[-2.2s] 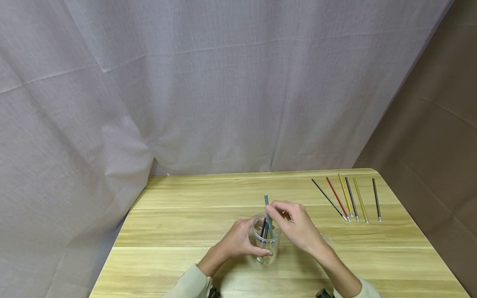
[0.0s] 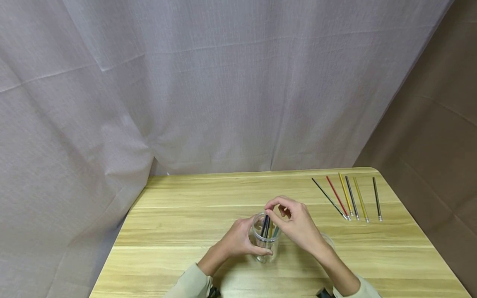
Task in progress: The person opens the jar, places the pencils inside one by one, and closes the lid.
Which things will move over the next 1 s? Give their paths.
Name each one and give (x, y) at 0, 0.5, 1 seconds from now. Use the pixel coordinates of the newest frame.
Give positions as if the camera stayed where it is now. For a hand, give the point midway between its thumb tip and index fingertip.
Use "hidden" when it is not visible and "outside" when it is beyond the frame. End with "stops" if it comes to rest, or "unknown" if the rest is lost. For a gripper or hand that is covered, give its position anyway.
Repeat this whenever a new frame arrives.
right hand: (274, 211) (289, 203) (321, 187)

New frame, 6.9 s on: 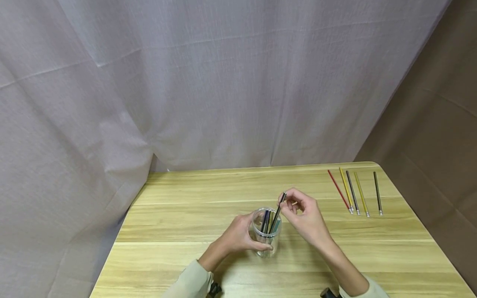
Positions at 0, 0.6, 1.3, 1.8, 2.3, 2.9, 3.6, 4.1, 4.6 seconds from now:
black pencil: (277, 215) (277, 216) (273, 222) (272, 221) (273, 223) (273, 224) (272, 228) (272, 233) (272, 233)
right hand: (287, 205) (287, 208) (284, 214) (283, 214) (283, 212) (282, 210) (282, 210) (285, 209) (303, 201)

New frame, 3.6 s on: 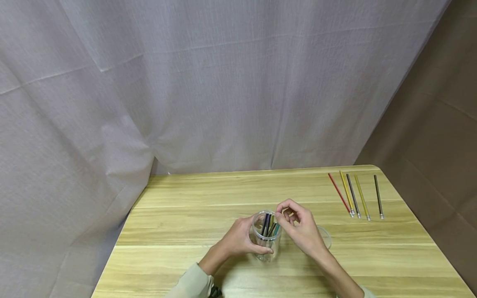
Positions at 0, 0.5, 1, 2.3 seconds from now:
right hand: (283, 213) (285, 212) (303, 204) (342, 178)

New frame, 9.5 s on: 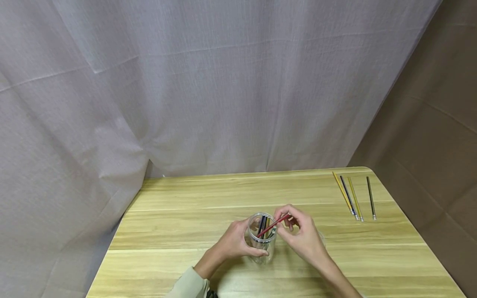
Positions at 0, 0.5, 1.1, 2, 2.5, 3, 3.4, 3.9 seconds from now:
red pencil: (273, 225) (271, 230) (268, 235) (269, 233) (269, 233) (263, 230) stops
right hand: (284, 223) (281, 222) (280, 226) (280, 225) (281, 224) (285, 220) (313, 198) (343, 187)

